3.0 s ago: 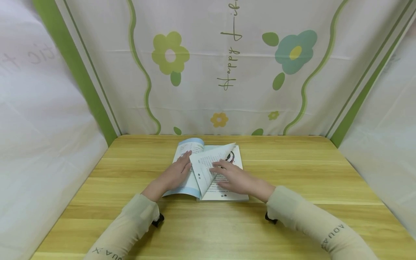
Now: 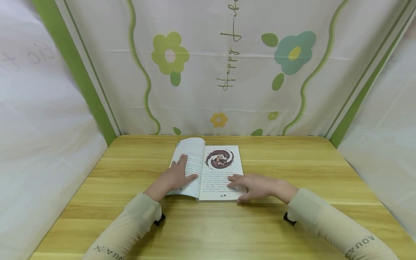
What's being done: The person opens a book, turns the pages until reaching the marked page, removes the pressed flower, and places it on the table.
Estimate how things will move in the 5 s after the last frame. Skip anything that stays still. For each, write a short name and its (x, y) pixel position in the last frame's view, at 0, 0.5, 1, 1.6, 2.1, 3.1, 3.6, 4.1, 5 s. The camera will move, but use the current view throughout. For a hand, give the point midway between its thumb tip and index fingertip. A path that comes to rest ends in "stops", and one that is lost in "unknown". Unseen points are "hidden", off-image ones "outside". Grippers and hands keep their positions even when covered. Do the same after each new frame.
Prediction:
right hand: (233, 196) (239, 193) (237, 181) (225, 168) (230, 157) (205, 175) (199, 182) (204, 187) (238, 201)

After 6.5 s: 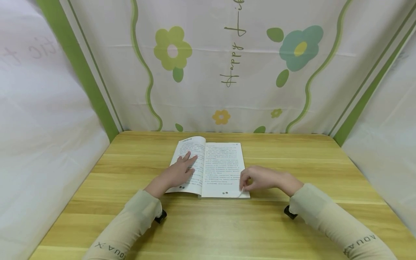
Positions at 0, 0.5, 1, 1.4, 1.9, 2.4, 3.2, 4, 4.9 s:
right hand: (244, 193) (241, 185) (233, 165) (230, 159) (217, 166) (206, 171) (199, 176) (208, 170) (226, 162)

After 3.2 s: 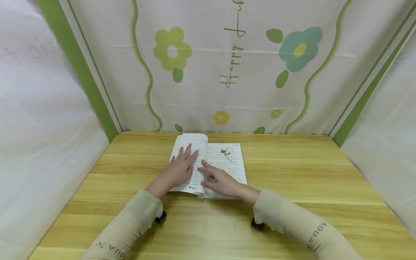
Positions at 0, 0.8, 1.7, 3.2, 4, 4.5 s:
pressed flower sprig: (226, 154) (226, 154) (225, 153) (227, 153) (225, 153) (233, 148)
left hand: (195, 159) (200, 167) (197, 168) unknown
right hand: (199, 177) (208, 171) (226, 163) (231, 163) (233, 162) (241, 156)

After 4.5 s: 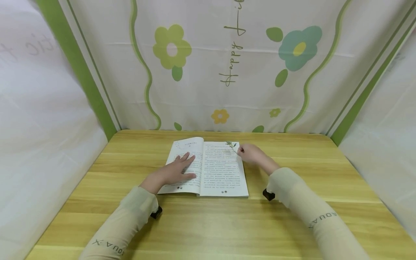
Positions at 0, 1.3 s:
pressed flower sprig: (232, 147) (264, 149)
right hand: (240, 155) (272, 157)

